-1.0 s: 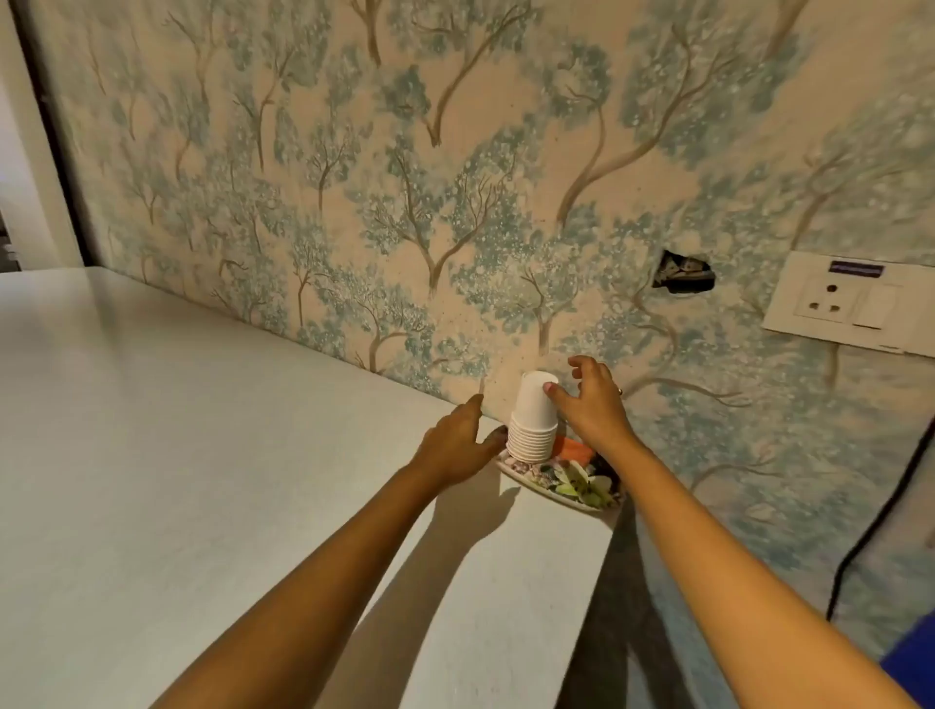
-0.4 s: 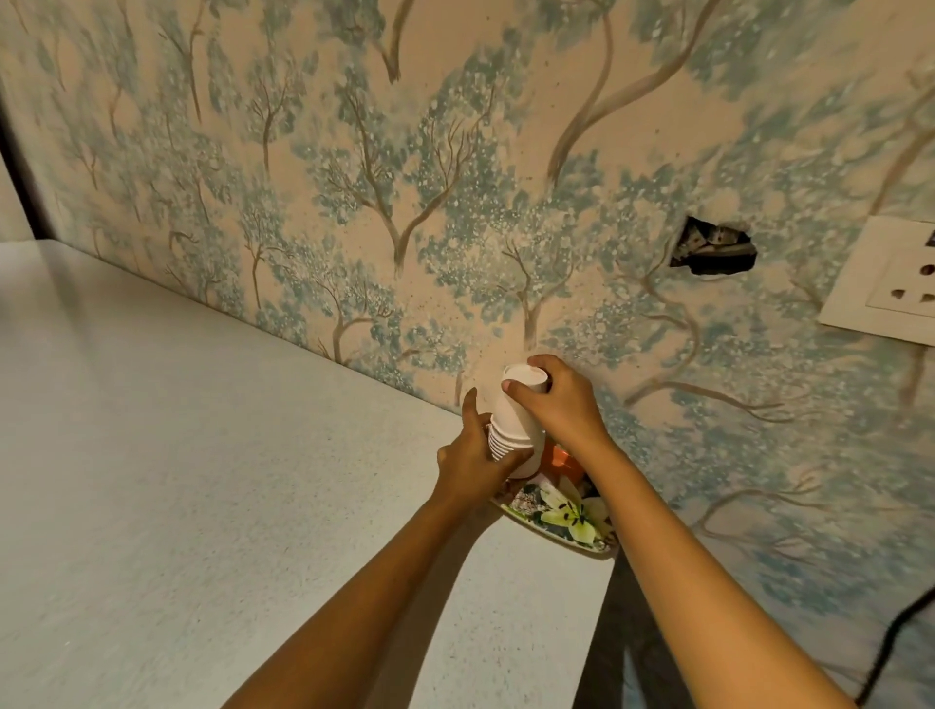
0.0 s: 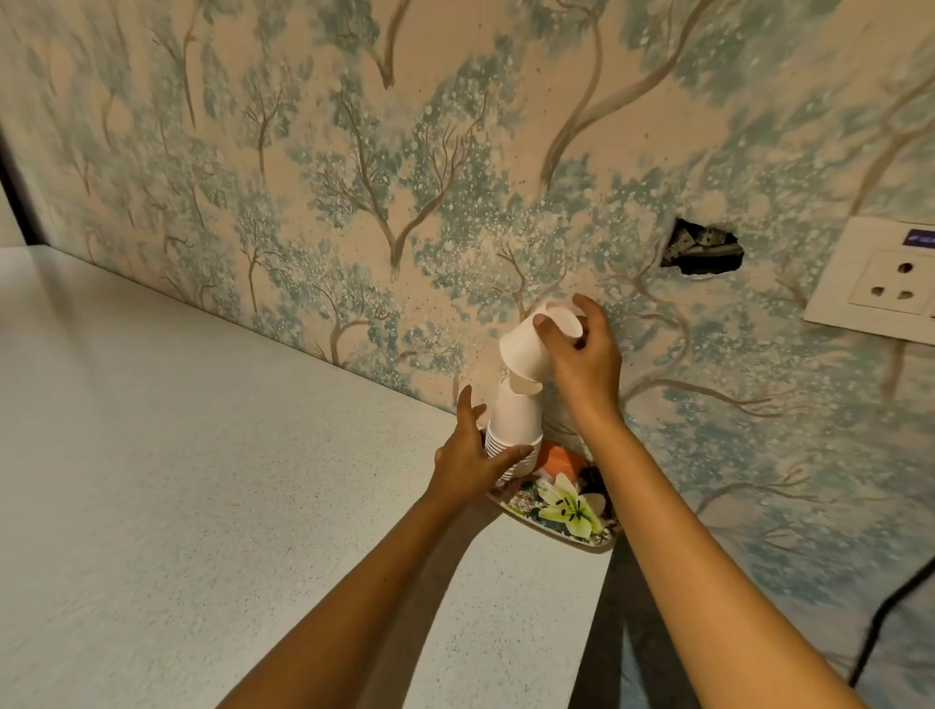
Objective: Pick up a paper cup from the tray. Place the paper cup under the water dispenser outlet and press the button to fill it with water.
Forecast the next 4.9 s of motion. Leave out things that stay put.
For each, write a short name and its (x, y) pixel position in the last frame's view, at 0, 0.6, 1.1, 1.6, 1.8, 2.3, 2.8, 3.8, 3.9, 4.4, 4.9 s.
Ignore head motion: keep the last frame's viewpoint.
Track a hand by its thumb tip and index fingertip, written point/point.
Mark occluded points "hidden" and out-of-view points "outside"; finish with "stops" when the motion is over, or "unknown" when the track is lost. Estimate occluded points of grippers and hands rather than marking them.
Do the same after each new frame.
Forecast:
white paper cup: (538, 342) (529, 503) outside hidden hidden outside outside outside stops
left hand: (541, 442)/(475, 382) (509, 508)/(497, 470) outside unknown
right hand: (544, 318)/(571, 296) (552, 546)/(573, 516) outside unknown

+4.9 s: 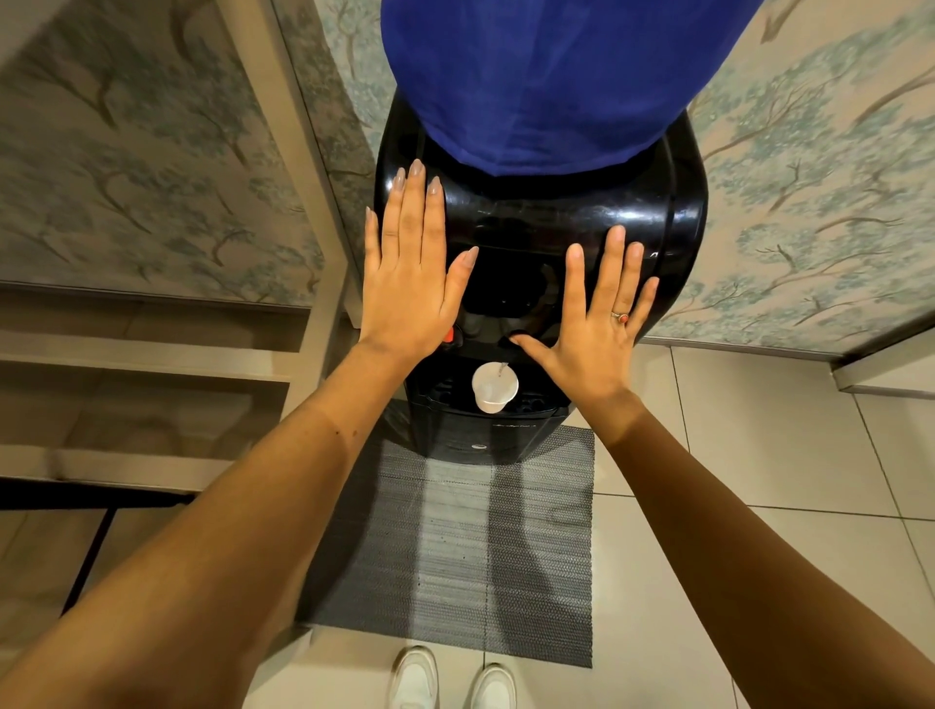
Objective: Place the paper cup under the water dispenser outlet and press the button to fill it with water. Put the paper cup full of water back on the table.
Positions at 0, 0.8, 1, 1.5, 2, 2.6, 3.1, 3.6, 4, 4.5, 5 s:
white paper cup: (494, 386) (494, 386) (494, 386) (494, 386) (494, 386) (494, 386) (495, 385) (502, 398) (540, 395) (552, 130) hidden
left hand: (467, 246)/(426, 183) (467, 245)/(426, 184) (467, 245)/(426, 183) (467, 246)/(426, 183) (467, 245)/(426, 183) (467, 244)/(426, 182) (460, 245)/(426, 184) (459, 248)/(425, 187) (464, 257)/(432, 191) outside/(522, 108) unknown
right hand: (517, 334)/(582, 243) (518, 334)/(582, 243) (518, 334)/(583, 242) (518, 335)/(582, 243) (516, 337)/(582, 243) (511, 394)/(579, 353) (457, 391)/(510, 372) (469, 401)/(516, 381) (491, 407)/(559, 363) (387, 199)/outside unknown

